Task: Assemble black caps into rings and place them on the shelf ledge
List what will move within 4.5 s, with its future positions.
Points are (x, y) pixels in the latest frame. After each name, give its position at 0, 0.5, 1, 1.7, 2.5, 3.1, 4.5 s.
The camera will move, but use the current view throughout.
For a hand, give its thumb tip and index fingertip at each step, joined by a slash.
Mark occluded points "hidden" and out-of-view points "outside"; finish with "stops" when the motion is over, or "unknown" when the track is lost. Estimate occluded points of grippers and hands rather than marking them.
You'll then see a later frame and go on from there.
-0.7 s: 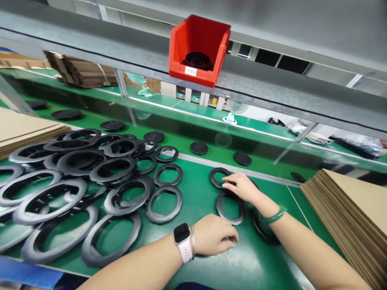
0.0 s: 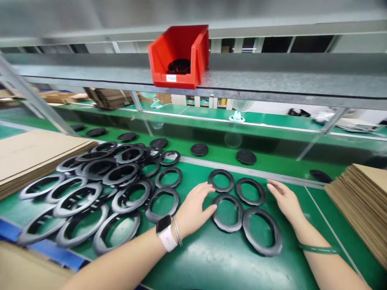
black plastic ring: (169, 158) (177, 158) (196, 185) (197, 197) stops
black plastic ring: (153, 153) (153, 153) (153, 153) (161, 153) (200, 172) stops
left hand: (213, 203)/(214, 189) (191, 166)/(188, 160) (198, 184)/(197, 178) (175, 158)/(171, 152) (195, 175)/(196, 164) unknown

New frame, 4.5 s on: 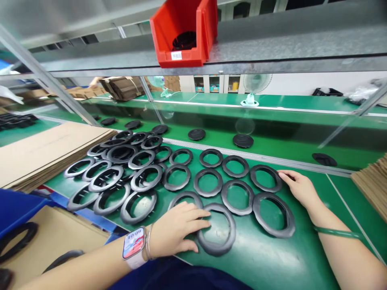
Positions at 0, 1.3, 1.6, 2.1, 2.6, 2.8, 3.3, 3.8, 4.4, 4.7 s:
black plastic ring: hidden (212, 155) (246, 193) (237, 194) (242, 205) (243, 193) (240, 196) stops
black round cap: (324, 160) (324, 160) (324, 160) (324, 160) (309, 149) (307, 151) (304, 148) (245, 188) (238, 195) (239, 195)
left hand: (201, 248)/(210, 223) (204, 156)/(204, 153) (232, 186)/(236, 183) (231, 199)/(235, 186) (236, 197)/(238, 202) (238, 205)/(234, 196) (240, 211)/(237, 204) (240, 212)/(231, 192) stops
right hand: (279, 174)/(277, 173) (279, 172)/(276, 171) (279, 172)/(275, 171) (289, 165)/(286, 163) (309, 155)/(308, 153) (309, 153)/(310, 153) (307, 150)/(306, 149) (248, 191)/(245, 189) (248, 200)/(243, 197) (247, 200)/(242, 199)

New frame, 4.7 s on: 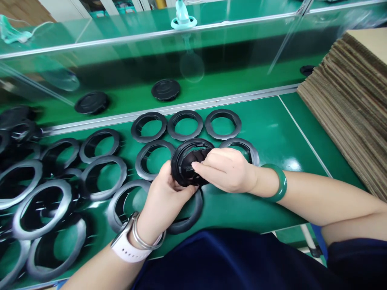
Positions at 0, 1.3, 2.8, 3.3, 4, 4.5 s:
right hand: (203, 169)/(196, 171) (205, 170)/(192, 158) (206, 167)/(201, 169) (204, 168)/(197, 169) (202, 169)/(190, 159) (202, 168)/(191, 161)

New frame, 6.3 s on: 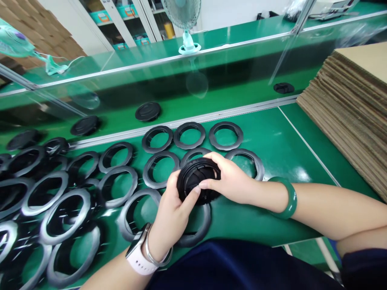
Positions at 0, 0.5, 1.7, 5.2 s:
black plastic ring: (200, 181) (199, 183) (244, 109) (184, 106)
black round cap: (200, 183) (199, 185) (244, 107) (184, 105)
left hand: (196, 184)/(189, 170) (197, 187)/(190, 172) (210, 198)/(211, 182) (210, 186)/(215, 177)
right hand: (199, 185)/(199, 162) (200, 187)/(201, 168) (259, 100)/(253, 102) (368, 272)/(333, 260)

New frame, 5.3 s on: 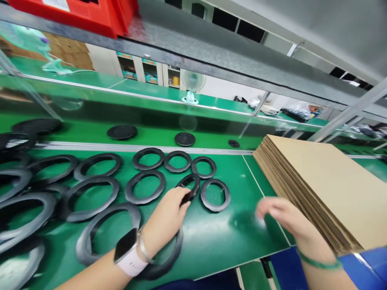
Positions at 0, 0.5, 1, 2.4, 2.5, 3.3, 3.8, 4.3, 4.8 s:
black round cap: (234, 143) (232, 142) (225, 145) (192, 186) (191, 187) (191, 189) (191, 188) (192, 186) (191, 192)
left hand: (188, 202)/(192, 194) (183, 192)/(184, 197) (184, 209)/(182, 202) (186, 208)/(178, 190) (186, 208)/(178, 191) (184, 209)/(175, 194) (185, 209)/(176, 194) (189, 205)/(178, 191) (187, 202)/(177, 187)
right hand: (263, 209)/(256, 214) (232, 143)/(234, 141) (227, 144)/(227, 142) (192, 192)/(190, 197) (190, 193)/(189, 196) (189, 193)/(185, 189) (191, 192)/(184, 183) (190, 188)/(186, 180) (191, 182)/(190, 181)

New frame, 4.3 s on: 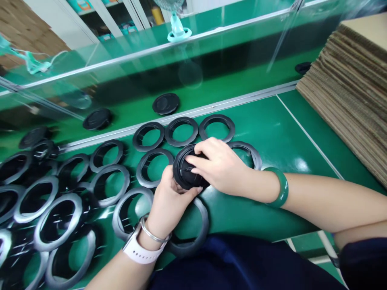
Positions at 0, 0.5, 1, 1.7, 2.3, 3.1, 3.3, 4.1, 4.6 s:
black plastic ring: (192, 168) (195, 175) (195, 175) (193, 177) (194, 179) (204, 145) (210, 136) (214, 125) (204, 81)
black plastic ring: (134, 213) (134, 213) (134, 213) (134, 213) (134, 213) (129, 214) (133, 187) (184, 164) (184, 162)
black round cap: (193, 168) (195, 177) (195, 177) (194, 179) (194, 181) (207, 144) (213, 134) (214, 122) (204, 80)
left hand: (202, 185)/(185, 170) (197, 185)/(183, 165) (191, 180)/(182, 166) (190, 180)/(183, 169) (190, 183)/(181, 168) (117, 235)/(119, 228) (87, 209)/(105, 204) (159, 169)/(168, 163) (180, 178)/(184, 166)
right hand: (196, 166)/(189, 157) (196, 158)/(197, 155) (196, 162)/(197, 159) (197, 181)/(192, 161) (196, 179)/(194, 160) (204, 143)/(207, 131) (209, 134)/(209, 124) (221, 111)/(217, 115) (204, 89)/(201, 77)

